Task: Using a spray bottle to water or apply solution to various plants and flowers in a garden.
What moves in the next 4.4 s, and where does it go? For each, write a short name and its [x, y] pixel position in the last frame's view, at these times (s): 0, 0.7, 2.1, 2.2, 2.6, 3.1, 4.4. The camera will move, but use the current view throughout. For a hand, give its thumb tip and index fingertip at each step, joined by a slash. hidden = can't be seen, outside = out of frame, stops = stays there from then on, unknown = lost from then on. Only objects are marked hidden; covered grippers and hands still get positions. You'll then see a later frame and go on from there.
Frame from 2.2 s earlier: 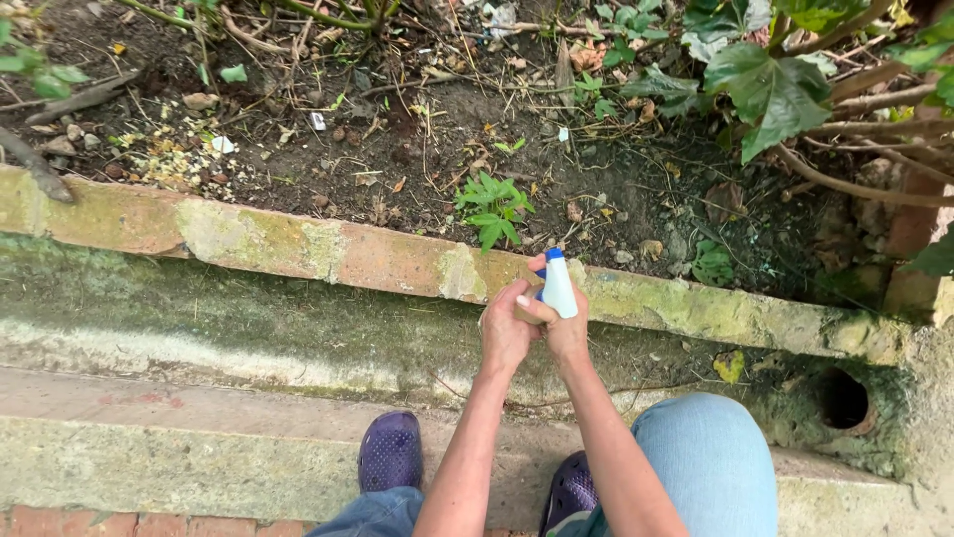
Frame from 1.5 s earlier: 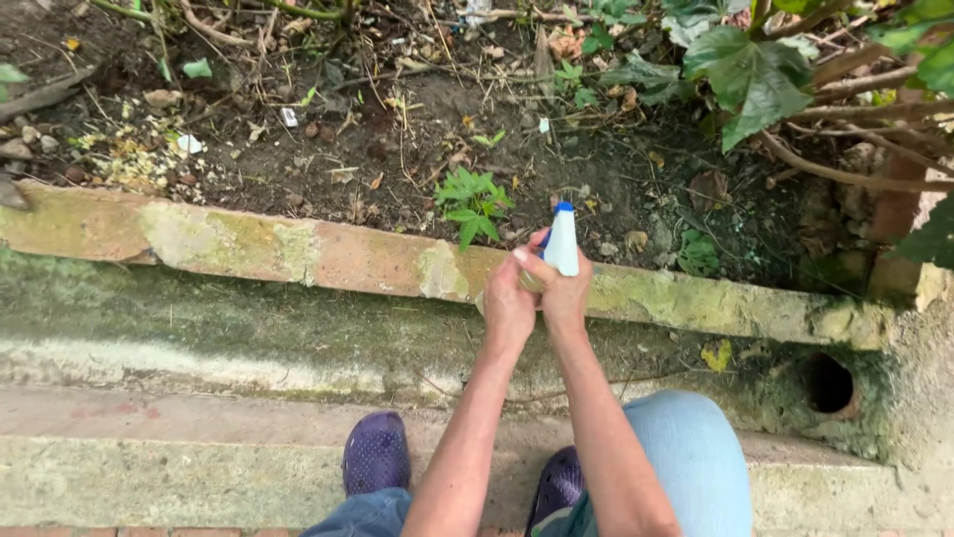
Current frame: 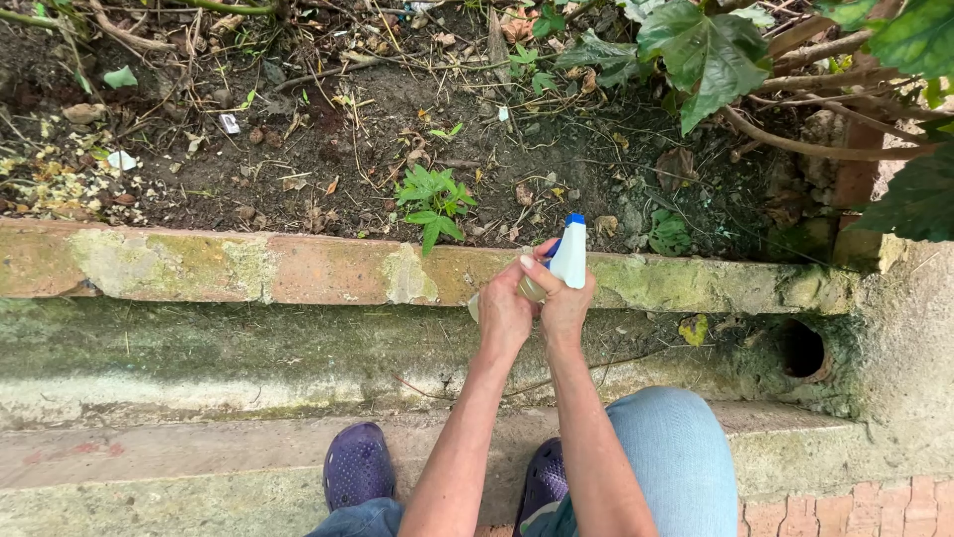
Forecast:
white spray bottle with blue nozzle: [565, 264] [625, 293] hidden hidden hidden hidden [867, 364]
left hand: [536, 286]/[541, 254] [571, 323]/[569, 273] unknown
right hand: [525, 261]/[542, 248] [571, 277]/[600, 247] unknown

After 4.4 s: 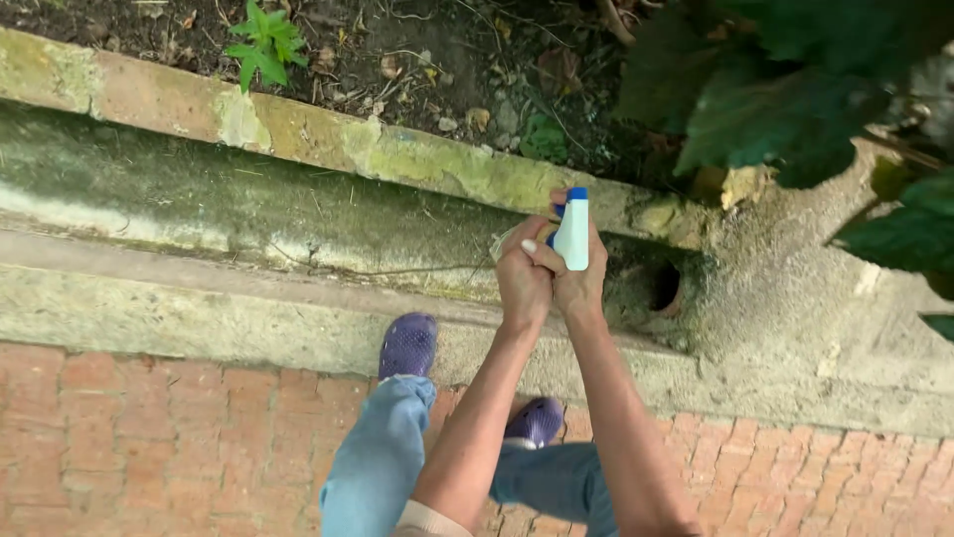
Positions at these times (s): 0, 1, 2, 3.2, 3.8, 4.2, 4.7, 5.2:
white spray bottle with blue nozzle: [571, 242] [547, 207] [527, 219] [535, 223] [549, 220] [567, 219] [576, 218] [586, 223]
left hand: [545, 236]/[554, 230] [531, 207]/[540, 198] [520, 208]/[530, 192] [528, 222]/[531, 206] [539, 233]/[542, 214] [558, 236]/[560, 212] [565, 232]/[569, 211] [574, 234]/[578, 217]
right hand: [519, 246]/[551, 205] [507, 208]/[533, 178] [509, 216]/[539, 173] [515, 224]/[530, 198] [522, 227]/[544, 196] [538, 221]/[557, 203] [542, 220]/[564, 200] [552, 222]/[575, 208]

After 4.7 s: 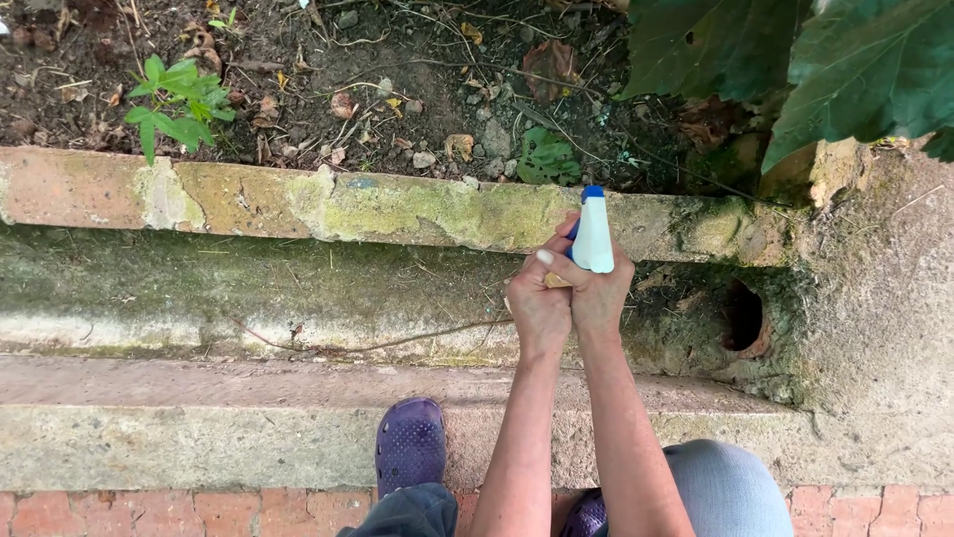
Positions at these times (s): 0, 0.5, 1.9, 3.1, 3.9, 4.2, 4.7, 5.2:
white spray bottle with blue nozzle: [590, 243] [607, 248] [649, 267] [647, 273] [639, 273] [648, 277] [756, 356] outside
left hand: [579, 266]/[579, 234] [593, 265]/[595, 241] [627, 294]/[634, 262] [621, 294]/[625, 255] [616, 304]/[628, 273] [625, 305]/[635, 273] [716, 386]/[739, 337] outside
right hand: [539, 254]/[570, 221] [556, 254]/[588, 228] [611, 277]/[636, 248] [618, 283]/[655, 232] [599, 285]/[627, 250] [604, 289]/[637, 244] [693, 353]/[731, 314] outside

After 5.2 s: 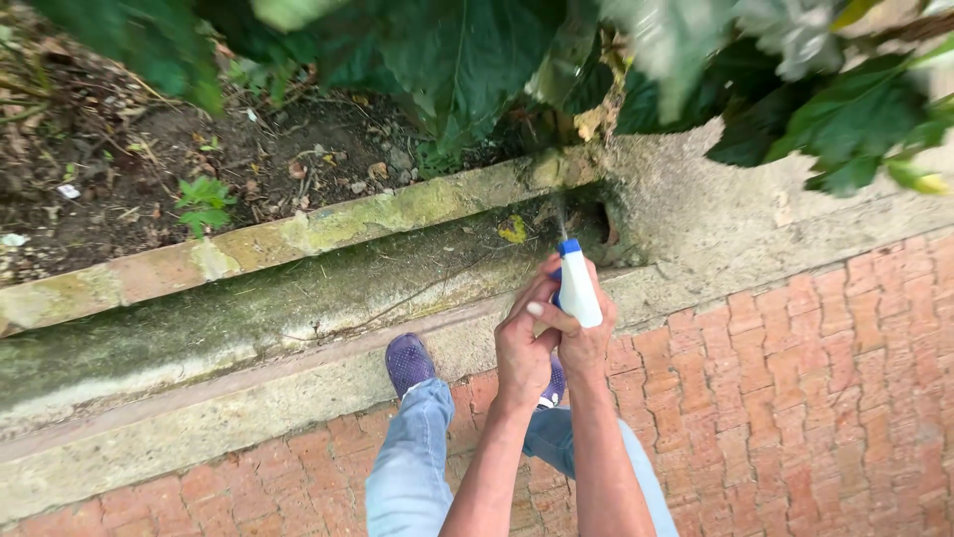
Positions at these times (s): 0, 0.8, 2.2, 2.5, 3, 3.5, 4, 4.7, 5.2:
white spray bottle with blue nozzle: [575, 297] outside hidden hidden hidden outside outside outside outside
left hand: [567, 318]/[564, 273] outside unknown
right hand: [526, 306]/[549, 269] outside unknown

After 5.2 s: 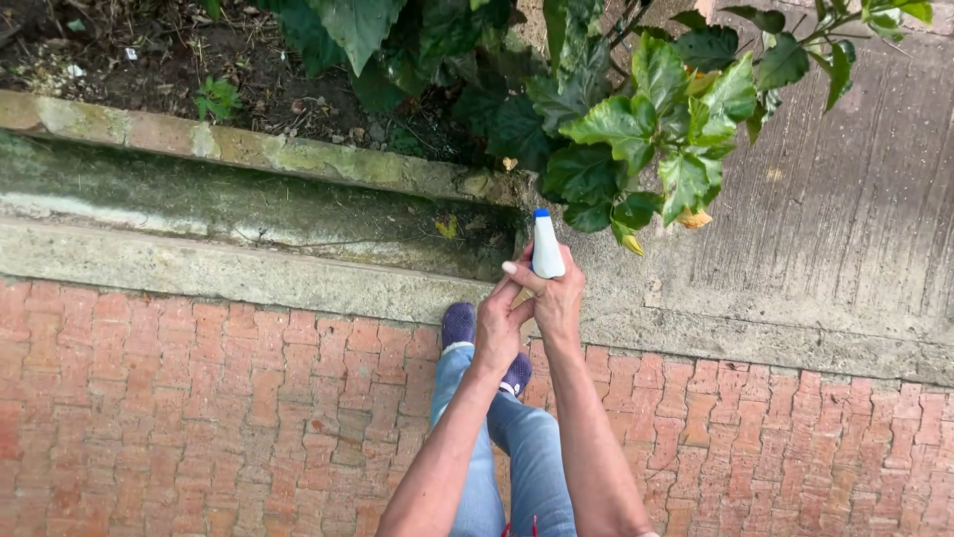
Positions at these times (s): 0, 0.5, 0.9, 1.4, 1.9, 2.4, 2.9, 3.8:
white spray bottle with blue nozzle: [546, 255] [523, 197] [511, 190] [495, 190] [548, 237] [893, 360] outside outside
left hand: [538, 300]/[532, 256] [518, 242]/[516, 206] [509, 237]/[505, 202] [493, 238]/[486, 203] [535, 282]/[525, 236] [859, 404]/[861, 358] outside outside
right hand: [504, 267]/[528, 251] [483, 213]/[503, 197] [469, 203]/[490, 181] [452, 213]/[467, 180] [499, 263]/[517, 209] [822, 387]/[843, 317] outside outside

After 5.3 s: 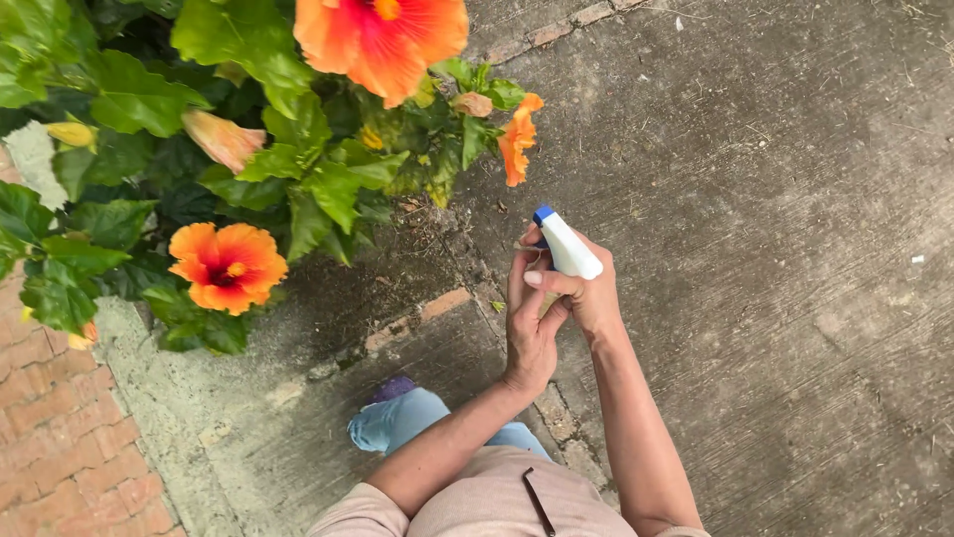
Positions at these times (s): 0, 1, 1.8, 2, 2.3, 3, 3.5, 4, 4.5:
white spray bottle with blue nozzle: [565, 254] [634, 46] outside outside outside outside outside outside outside
left hand: [564, 294]/[561, 258] [617, 84]/[610, 63] [692, 0]/outside outside outside outside outside outside outside
right hand: [528, 276]/[534, 236] [615, 88]/[602, 30] outside outside outside outside outside outside outside

